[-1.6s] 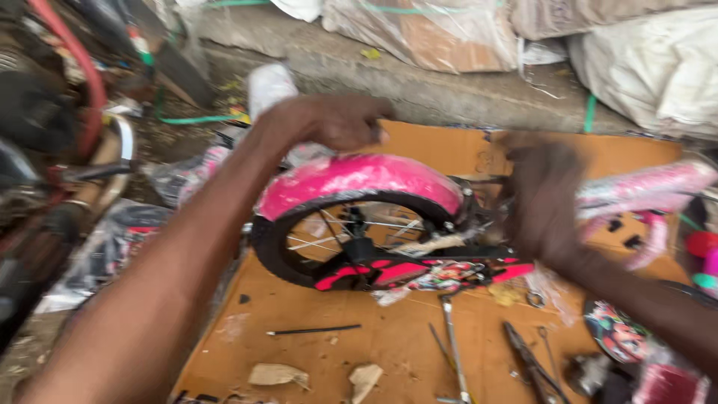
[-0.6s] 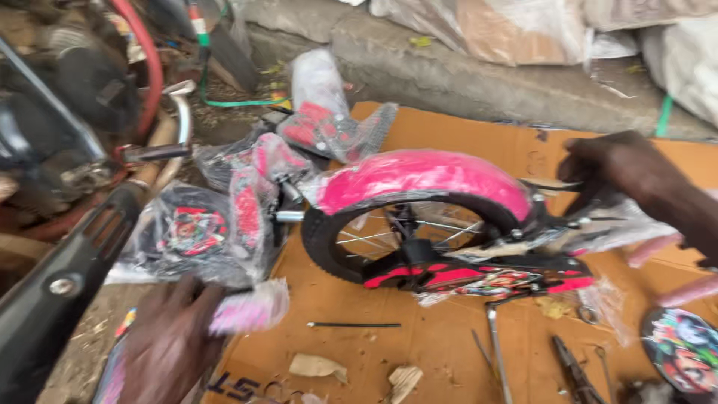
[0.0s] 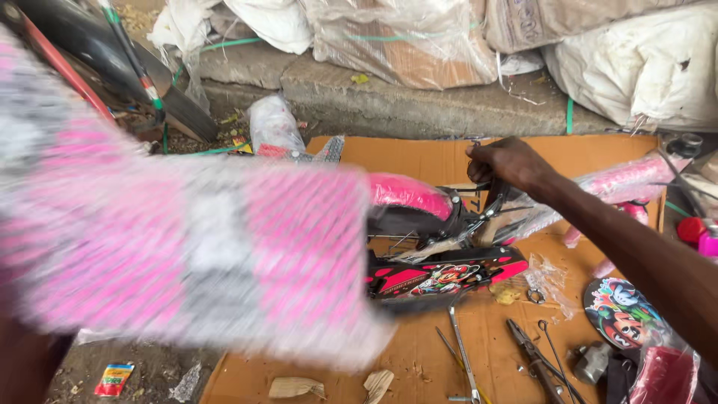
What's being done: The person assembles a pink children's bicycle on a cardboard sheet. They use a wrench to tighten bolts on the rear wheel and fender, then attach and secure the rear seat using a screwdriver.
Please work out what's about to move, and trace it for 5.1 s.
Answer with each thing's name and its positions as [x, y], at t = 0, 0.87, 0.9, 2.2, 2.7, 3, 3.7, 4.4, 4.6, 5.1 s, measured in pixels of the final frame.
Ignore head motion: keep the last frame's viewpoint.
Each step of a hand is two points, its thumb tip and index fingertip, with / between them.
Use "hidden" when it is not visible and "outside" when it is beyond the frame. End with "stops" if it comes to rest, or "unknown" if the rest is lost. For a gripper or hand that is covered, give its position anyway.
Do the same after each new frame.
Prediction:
bubble-wrapped pink rear seat: [191, 247] [223, 273] [220, 280] [545, 370] [535, 367] [537, 377] [527, 378] [525, 389] [517, 386] [513, 387]
left hand: [157, 319]/[155, 268] [170, 321]/[160, 288] [171, 324]/[162, 293] [426, 197]/[426, 190] [580, 288]/[519, 229] [591, 243]/[533, 235] [576, 259]/[579, 245] [601, 271]/[585, 251] [523, 242]/[534, 253] [525, 264]/[521, 291]
right hand: [468, 150]/[474, 175] [463, 150]/[468, 135] [465, 149]/[469, 136] [585, 269]/[558, 279] [573, 244]/[550, 250] [570, 250]/[558, 243] [566, 251]/[550, 253] [609, 255]/[589, 252] [588, 265]/[567, 263] [587, 273]/[571, 270]

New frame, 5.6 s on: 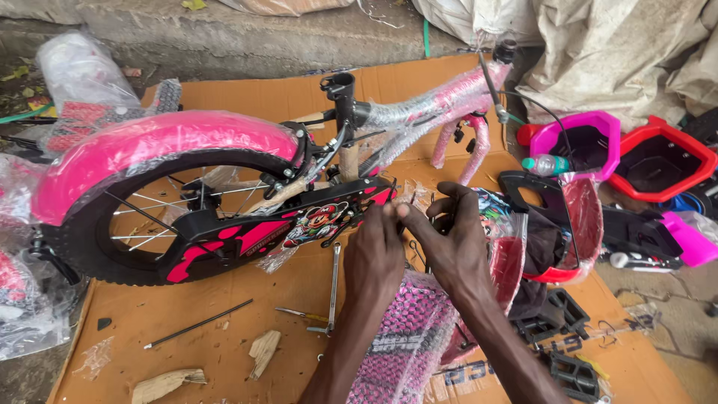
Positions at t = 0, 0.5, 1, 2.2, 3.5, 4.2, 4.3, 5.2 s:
bubble-wrapped pink rear seat: [409, 331] [417, 343] [362, 354] [375, 360] [377, 346] [372, 348] [372, 351] outside
left hand: [390, 212]/[392, 225] [401, 251]/[390, 258] [467, 264]/[397, 238] [485, 275]/[420, 232] [482, 270]/[428, 243] [466, 262]/[420, 245] [471, 265]/[415, 246] [274, 42]/[224, 6]
right hand: [405, 213]/[443, 194] [401, 207]/[439, 218] [508, 160]/[435, 185] [506, 133]/[425, 190] [533, 159]/[448, 212] [551, 182]/[458, 179] [567, 181]/[481, 172] [432, 85]/[435, 63]

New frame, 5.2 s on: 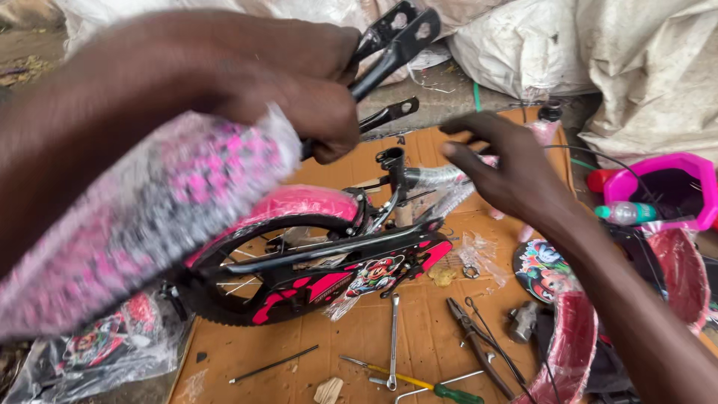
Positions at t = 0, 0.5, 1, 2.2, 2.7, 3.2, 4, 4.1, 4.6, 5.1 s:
bubble-wrapped pink rear seat: [146, 213] [107, 161] [157, 196] [184, 194] [185, 205] [184, 196] [185, 191] [186, 190] [188, 193] [181, 194]
left hand: [320, 151]/[294, 133] [315, 163]/[318, 141] [335, 185]/[341, 162] [355, 160]/[351, 153] [352, 194]/[354, 152] [344, 194]/[344, 178] [332, 180]/[337, 176] [338, 181]/[339, 174] [346, 182]/[348, 167] [337, 181]/[345, 166]
right hand: [449, 152]/[455, 132] [391, 171]/[392, 151] [387, 172]/[391, 146] [391, 176]/[395, 122] [386, 175]/[384, 148] [387, 181]/[380, 145] [390, 174]/[384, 143] [389, 171]/[386, 145] [385, 170]/[389, 153] [385, 178]/[374, 140]

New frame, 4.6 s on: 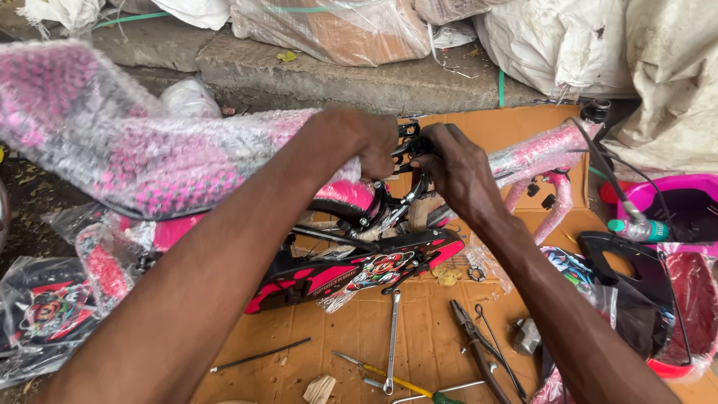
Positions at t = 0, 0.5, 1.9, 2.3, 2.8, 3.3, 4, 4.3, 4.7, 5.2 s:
pink children's bicycle: [379, 229] [377, 234] [370, 231] [372, 231] [374, 231] [385, 229] [373, 221] [374, 221] [366, 214] [378, 228]
bubble-wrapped pink rear seat: [179, 163] [170, 163] [165, 151] [164, 149] [166, 150] [171, 151] [163, 147] [175, 153] [174, 151] [167, 157]
left hand: [369, 168]/[370, 149] [359, 165]/[366, 148] [383, 153]/[387, 151] [384, 151]/[390, 153] [394, 149]/[381, 108] [389, 143]/[380, 125] [370, 168]/[359, 148] [365, 173]/[356, 157] [370, 171]/[365, 157] [378, 168]/[372, 150]
right hand: [416, 158]/[423, 138] [417, 167]/[410, 121] [411, 163]/[406, 132] [412, 168]/[403, 126] [412, 157]/[403, 126] [412, 155]/[398, 108] [411, 153]/[405, 119] [412, 152]/[404, 121] [428, 253]/[427, 247] [378, 389]/[375, 377]

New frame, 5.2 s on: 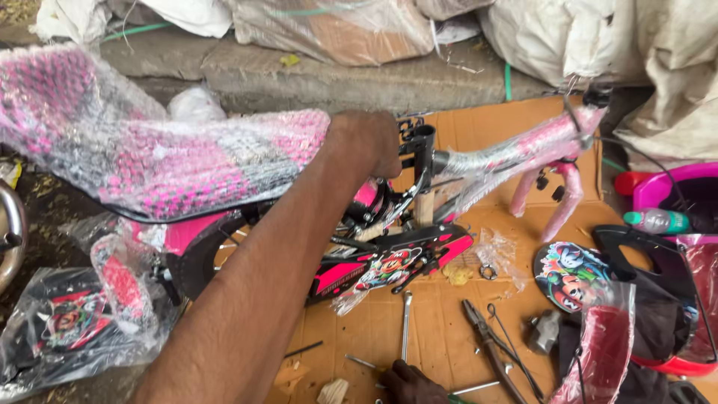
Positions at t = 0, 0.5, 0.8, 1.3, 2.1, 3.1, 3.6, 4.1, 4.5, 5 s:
bubble-wrapped pink rear seat: [174, 163] [175, 166] [173, 161] [180, 164] [180, 164] [193, 167] [183, 168] [186, 171] [186, 172] [191, 169]
yellow screwdriver with green handle: [376, 368] [376, 368] [376, 368] [462, 350] [492, 212] [472, 212] [427, 299] [386, 378] stops
silver ring wrench: [405, 328] [405, 328] [405, 328] [437, 280] stops
small silver bolt: [421, 348] [421, 348] [421, 348] [421, 348] [421, 348] [421, 348] [421, 348] [426, 306] [430, 272] [426, 151]
left hand: [382, 167]/[375, 149] [381, 164]/[371, 133] [380, 168]/[371, 132] [386, 167]/[376, 134] [422, 169]/[375, 154] [419, 165]/[381, 152] [421, 169]/[390, 146] [397, 164]/[386, 141] [396, 151]/[386, 133] [400, 146]/[387, 135]
right hand: [389, 391]/[386, 378] [437, 367]/[432, 352] [449, 374]/[446, 357] [506, 373]/[504, 351] [520, 260]/[518, 224] [507, 261]/[505, 224] [454, 335]/[449, 302] [427, 362]/[420, 345] [441, 286]/[429, 280] [437, 159]/[438, 151]

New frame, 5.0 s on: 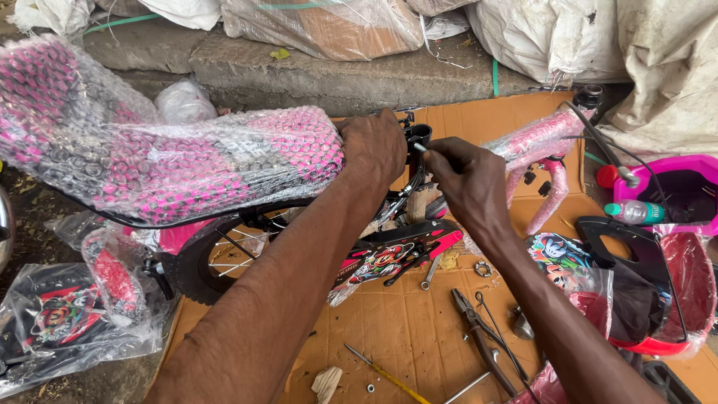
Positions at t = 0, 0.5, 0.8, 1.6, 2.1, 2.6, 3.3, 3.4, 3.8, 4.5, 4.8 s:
pink children's bicycle: [384, 222] [383, 223] [384, 222] [384, 223] [387, 222] [386, 218] [384, 218] [384, 220] [374, 219] [364, 233] [364, 230]
left hand: [392, 142]/[379, 130] [393, 150]/[377, 128] [393, 158]/[376, 128] [390, 166]/[377, 127] [387, 166]/[376, 125] [390, 172]/[376, 127] [390, 172]/[376, 131] [391, 171]/[379, 139] [400, 169]/[392, 139] [93, 159]/outside [114, 164]/[76, 160]
right hand: [429, 155]/[431, 147] [417, 136]/[424, 141] [421, 149]/[434, 145] [424, 169]/[427, 174] [427, 166]/[429, 173] [421, 154]/[428, 156] [422, 159]/[442, 131] [413, 155]/[429, 94] [417, 160]/[403, 121] [409, 167]/[392, 131] [411, 165]/[397, 124]

